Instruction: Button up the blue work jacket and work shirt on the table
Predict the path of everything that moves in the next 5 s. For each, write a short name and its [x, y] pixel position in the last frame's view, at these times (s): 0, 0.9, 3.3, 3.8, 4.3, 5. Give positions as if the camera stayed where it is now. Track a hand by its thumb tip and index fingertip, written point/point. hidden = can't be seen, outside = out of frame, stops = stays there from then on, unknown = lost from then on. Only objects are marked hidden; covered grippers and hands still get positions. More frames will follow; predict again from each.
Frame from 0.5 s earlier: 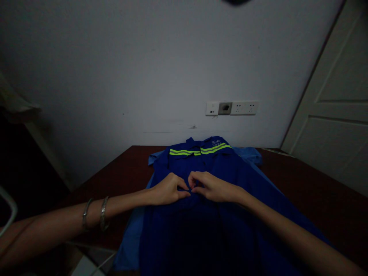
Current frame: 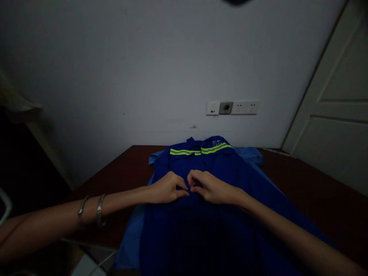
dark blue work jacket with reflective stripes: [198, 195] [199, 196] [202, 187] stops
left hand: [189, 196]/[190, 197] [191, 198]/[190, 202] [69, 137]/[71, 139] unknown
right hand: [194, 190]/[192, 188] [194, 196]/[200, 186] [226, 179]/[227, 177] [226, 182]/[226, 180] [250, 167]/[249, 166] [264, 158]/[259, 157]

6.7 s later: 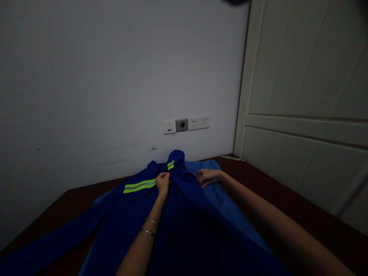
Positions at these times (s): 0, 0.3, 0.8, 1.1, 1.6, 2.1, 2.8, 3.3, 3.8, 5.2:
dark blue work jacket with reflective stripes: [167, 215] [167, 215] [173, 215] [176, 215] [177, 213] [175, 212] [176, 215] [177, 216] [177, 216] [172, 203]
left hand: [168, 173]/[169, 174] [169, 172]/[169, 174] [175, 177]/[175, 175] [183, 186]/[177, 177] [183, 187]/[177, 178] [201, 159]/[191, 145] [199, 152]/[198, 150] [191, 156]/[192, 155] [205, 185]/[205, 166] [179, 164]/[181, 164]
right hand: [199, 184]/[193, 178] [199, 191]/[197, 187] [204, 190]/[209, 191] [220, 172]/[222, 177] [232, 141]/[231, 142] [207, 141]/[206, 141] [227, 171]/[214, 165] [221, 182]/[215, 177] [242, 144]/[238, 138] [201, 147]/[199, 143]

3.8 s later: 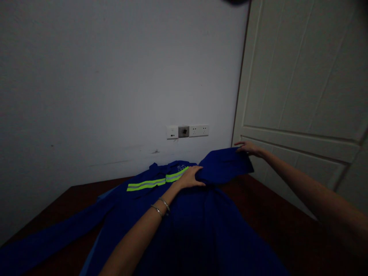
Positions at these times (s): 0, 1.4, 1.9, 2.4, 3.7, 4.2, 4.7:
dark blue work jacket with reflective stripes: [176, 215] [174, 196] [176, 192] [177, 193] [174, 194] stops
left hand: [204, 185]/[204, 168] [183, 164]/[184, 164] [190, 167]/[192, 170] [183, 162]/[186, 165] [186, 163]/[188, 166] [185, 161]/[189, 165] [183, 160]/[183, 163]
right hand: [236, 152]/[233, 146] [202, 151]/[200, 148] [199, 162]/[195, 161] [192, 171]/[186, 164] [196, 169]/[190, 167] [197, 169]/[191, 166] [193, 172]/[188, 171]

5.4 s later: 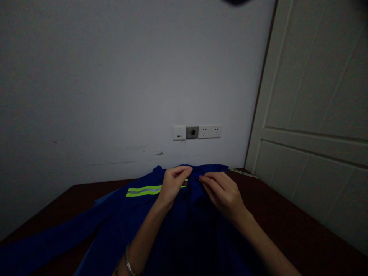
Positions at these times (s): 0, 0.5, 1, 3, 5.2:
dark blue work jacket with reflective stripes: [179, 219] [178, 218] [179, 219] [177, 225] outside
left hand: [193, 169]/[193, 169] [195, 170]/[196, 171] [198, 174]/[201, 177] [167, 190]/[165, 180] unknown
right hand: [205, 183]/[200, 180] [205, 182]/[200, 180] [206, 181]/[202, 180] [265, 189]/[260, 192] outside

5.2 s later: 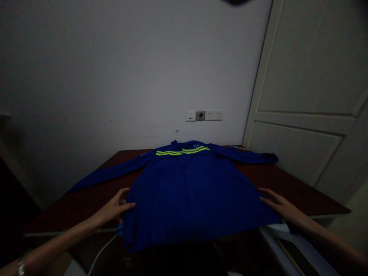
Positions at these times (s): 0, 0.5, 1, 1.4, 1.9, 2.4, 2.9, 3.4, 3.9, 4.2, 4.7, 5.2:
left hand: [136, 201]/[131, 189] [122, 206]/[134, 189] [125, 215]/[130, 211] [133, 257]/[152, 247] [129, 251]/[138, 251] [135, 258]/[137, 261] [142, 167]/[137, 173] [148, 163]/[142, 168] [144, 165]/[141, 168] [142, 171]/[137, 177] [134, 186]/[132, 191] [130, 193]/[122, 201]
right hand: [261, 197]/[255, 191] [265, 193]/[257, 182] [267, 210]/[260, 194] [258, 228]/[242, 220] [274, 244]/[261, 234] [275, 246]/[260, 237] [229, 162]/[231, 164] [228, 162]/[231, 164] [231, 162]/[234, 164] [238, 163]/[242, 168] [245, 175]/[248, 180] [254, 182]/[258, 191]

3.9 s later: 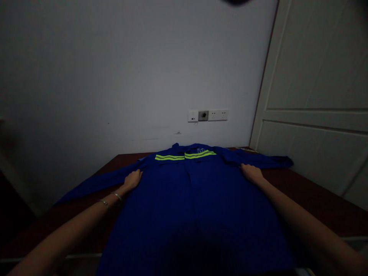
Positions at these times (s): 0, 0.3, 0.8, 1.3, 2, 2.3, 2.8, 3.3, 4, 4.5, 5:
left hand: [143, 172]/[140, 175] [140, 179]/[134, 186] [131, 197]/[128, 204] [124, 207]/[116, 217] [113, 232]/[106, 241] [102, 238]/[109, 233] outside/[169, 271] unknown
right hand: [240, 168]/[243, 170] [249, 169]/[254, 174] [259, 184]/[263, 190] [271, 193]/[277, 204] [286, 213]/[291, 220] [285, 215]/[291, 219] [221, 239]/[209, 218] [192, 177]/[192, 169] unknown

